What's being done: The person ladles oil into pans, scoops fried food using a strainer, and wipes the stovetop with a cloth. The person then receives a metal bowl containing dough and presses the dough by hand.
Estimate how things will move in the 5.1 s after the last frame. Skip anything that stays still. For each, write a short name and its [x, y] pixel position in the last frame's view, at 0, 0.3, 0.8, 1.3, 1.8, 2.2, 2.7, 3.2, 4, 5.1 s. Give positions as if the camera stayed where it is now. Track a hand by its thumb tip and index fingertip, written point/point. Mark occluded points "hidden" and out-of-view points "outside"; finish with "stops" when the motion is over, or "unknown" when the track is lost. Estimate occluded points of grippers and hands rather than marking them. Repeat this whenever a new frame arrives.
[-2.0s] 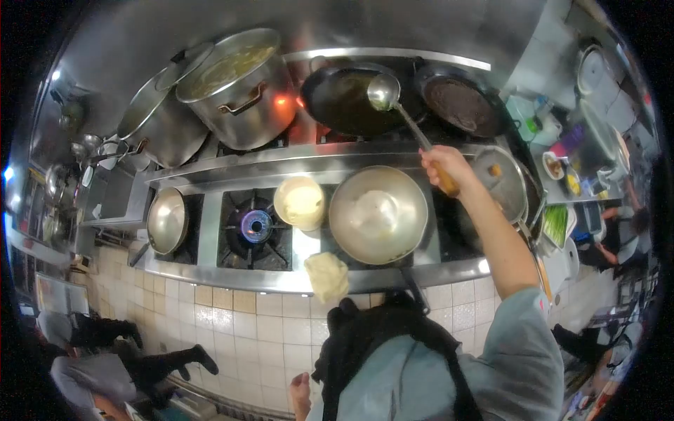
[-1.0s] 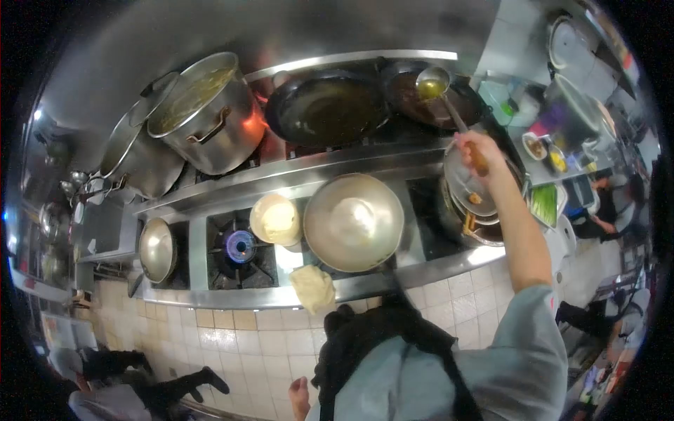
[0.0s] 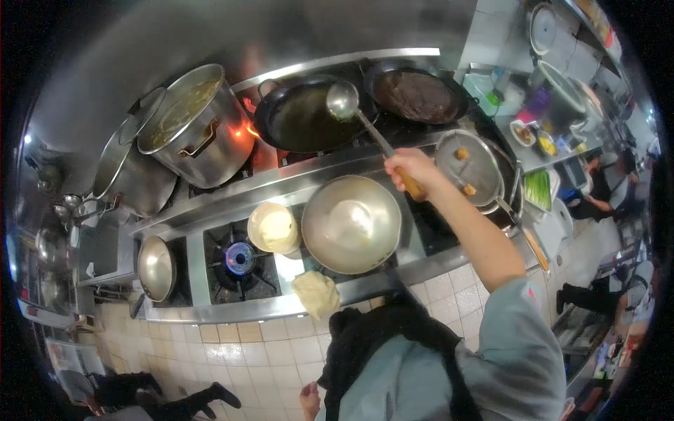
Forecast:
steel ladle with wooden handle: [371, 131] [360, 132] [406, 100] [446, 109] [454, 133] [430, 192] [413, 191] [398, 186] [401, 195] [401, 195]
left hand: [314, 383]/[315, 385] [312, 387]/[314, 388] [313, 384]/[315, 383] [321, 392]/[322, 392] [320, 382]/[319, 383] [310, 377]/[309, 377] [312, 384]/[311, 384] [323, 383]/[322, 382] [317, 362]/[315, 362] [296, 360]/[296, 356]
right hand: [389, 164]/[387, 163] [378, 153]/[375, 156] [434, 115]/[417, 118] [450, 133]/[451, 135] [461, 196]/[463, 172] [448, 265]/[453, 242] [430, 246]/[434, 224] [413, 243]/[419, 222] [457, 267]/[460, 258] [410, 321]/[414, 314]

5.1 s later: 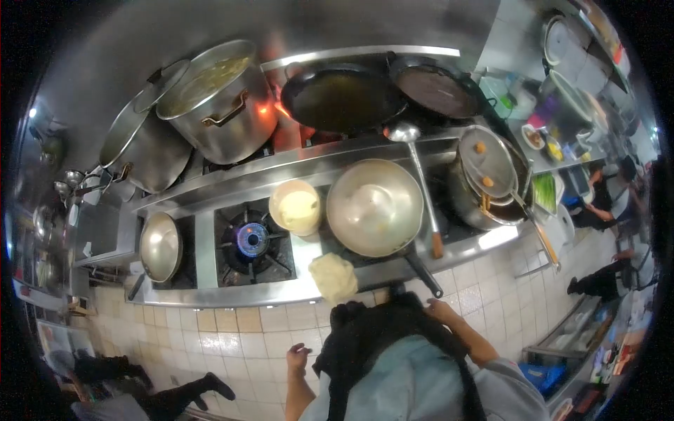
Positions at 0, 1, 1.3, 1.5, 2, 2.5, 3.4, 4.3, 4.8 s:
left hand: [305, 349]/[305, 345] [309, 349]/[303, 342] [311, 345]/[309, 341] [308, 344]/[310, 343] [306, 351]/[304, 344] [309, 348]/[304, 344] [342, 290]/[328, 270] [319, 290]/[317, 273] [329, 289]/[326, 273]
right hand: [425, 309]/[428, 303] [422, 309]/[424, 305] [422, 309]/[422, 305] [421, 309]/[423, 306] [420, 307]/[421, 303] [419, 309]/[420, 304] [432, 320]/[433, 313] [451, 318]/[450, 310] [456, 305]/[457, 298]

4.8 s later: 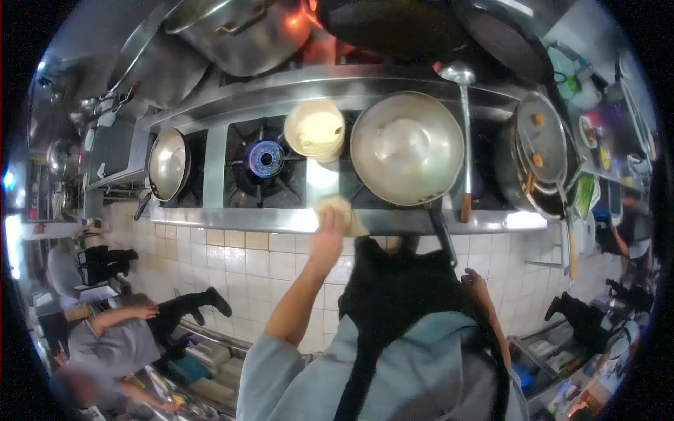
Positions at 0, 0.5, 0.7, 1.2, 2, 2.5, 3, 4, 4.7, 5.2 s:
pale yellow cloth: [338, 215] [365, 212] [375, 215] [321, 212] [340, 200] stops
mesh strainer with wooden handle: [540, 138] [540, 138] [540, 138] [540, 138] [540, 138] [540, 138] [537, 137] [559, 142] [561, 125] [572, 151]
golden fried food piece: [537, 120] [537, 120] [537, 120] [537, 120] [537, 120] [537, 120] [537, 120] [565, 127] [554, 119] [565, 143]
golden fried food piece: [536, 160] [536, 160] [536, 160] [536, 160] [536, 160] [536, 160] [536, 160] [552, 158] [554, 140] [566, 165]
left hand: [337, 229]/[338, 211] [371, 226]/[365, 208] [382, 232]/[380, 217] [318, 231]/[322, 219] [323, 222]/[318, 209] [312, 255]/[304, 239] [364, 331]/[351, 320] [351, 318]/[341, 311] [354, 331]/[347, 323] [358, 308]/[353, 305]
right hand: [465, 279]/[468, 270] [463, 287]/[465, 280] [462, 289]/[465, 283] [459, 272]/[461, 264] [471, 276]/[472, 269] [568, 270]/[578, 258] [573, 256]/[575, 241] [559, 273]/[554, 260] [560, 257]/[556, 245] [563, 288]/[560, 276]

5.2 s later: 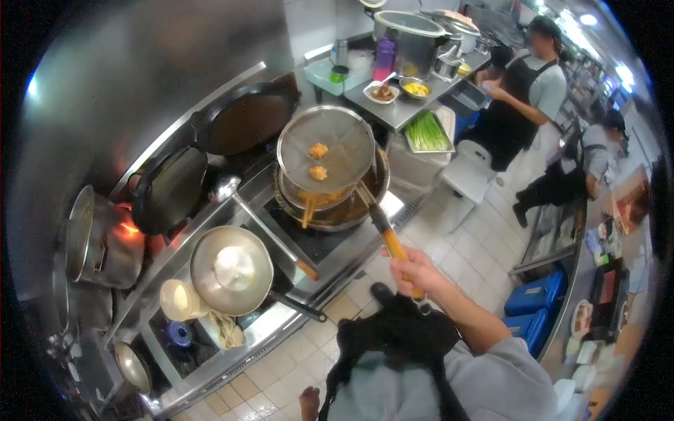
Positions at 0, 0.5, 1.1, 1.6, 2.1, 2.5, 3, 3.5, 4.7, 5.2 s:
mesh strainer with wooden handle: [325, 149] [314, 163] [313, 166] [382, 100] [416, 82] [406, 72] [395, 70] [384, 72] [399, 58] [377, 76]
golden fried food piece: [318, 151] [308, 164] [307, 170] [377, 100] [412, 84] [401, 74] [382, 88] [373, 99] hidden hidden
golden fried food piece: [318, 173] [325, 182] [331, 182] [390, 112] [424, 91] [411, 78] [396, 72] hidden hidden hidden
left hand: [316, 389]/[314, 388] [348, 374]/[341, 373] [395, 351]/[387, 352] [423, 257]/[413, 252] [417, 114]/[407, 109] [388, 86]/[376, 75] [392, 82]/[390, 66] [387, 81]/[385, 72] [381, 91]/[380, 94] [503, 187]/[483, 178]
right hand: [395, 263]/[386, 255] [431, 231]/[419, 230] [448, 210]/[434, 213] [471, 170]/[460, 167] [477, 129]/[471, 129] [462, 108]/[457, 110] [441, 102]/[438, 103] [435, 106]/[433, 104] [447, 105]/[444, 106] [463, 128]/[454, 127]

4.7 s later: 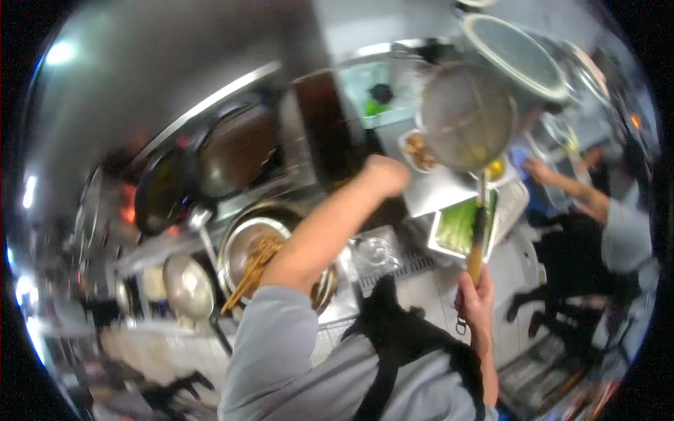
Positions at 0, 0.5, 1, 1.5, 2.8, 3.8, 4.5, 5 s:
mesh strainer with wooden handle: [467, 118] [408, 183] [269, 260] [147, 238] [162, 193] [187, 148] [162, 202] [158, 177]
left hand: [388, 185]/[388, 185] outside/[392, 405] outside outside [258, 400]/[257, 399] [254, 392]/[253, 389] [262, 395]/[262, 393] unknown
right hand: [464, 275]/[466, 267] [449, 329]/[446, 311] [379, 378]/[376, 361] [244, 329]/[250, 320] [205, 247]/[213, 252] [240, 216]/[250, 215] [207, 250]/[213, 248] [201, 224]/[206, 223]

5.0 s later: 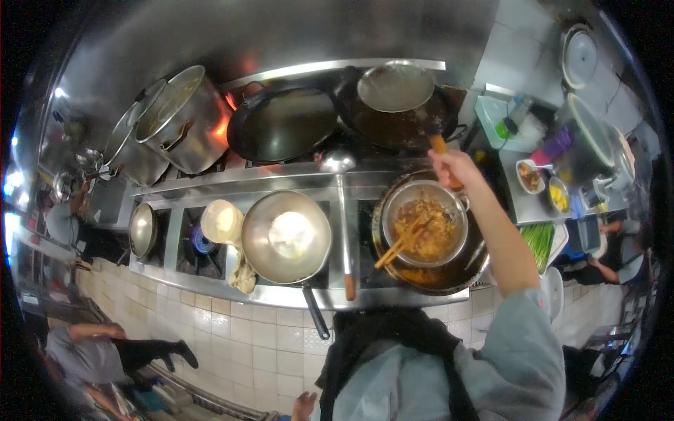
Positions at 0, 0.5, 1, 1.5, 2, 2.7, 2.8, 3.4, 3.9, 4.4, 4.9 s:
mesh strainer with wooden handle: [396, 87] [444, 96] [381, 115] [379, 98] [434, 80] [372, 122] [366, 119] [394, 74] [438, 97] [381, 117] [375, 112]
right hand: [436, 154]/[435, 157] [478, 171]/[479, 170] [430, 179]/[427, 182] [417, 155]/[414, 156] [472, 159]/[473, 158] [435, 186]/[430, 184] [426, 182]/[420, 180] [438, 148]/[437, 148] [473, 168]/[478, 172] [437, 182]/[435, 185] [430, 184]/[424, 180]

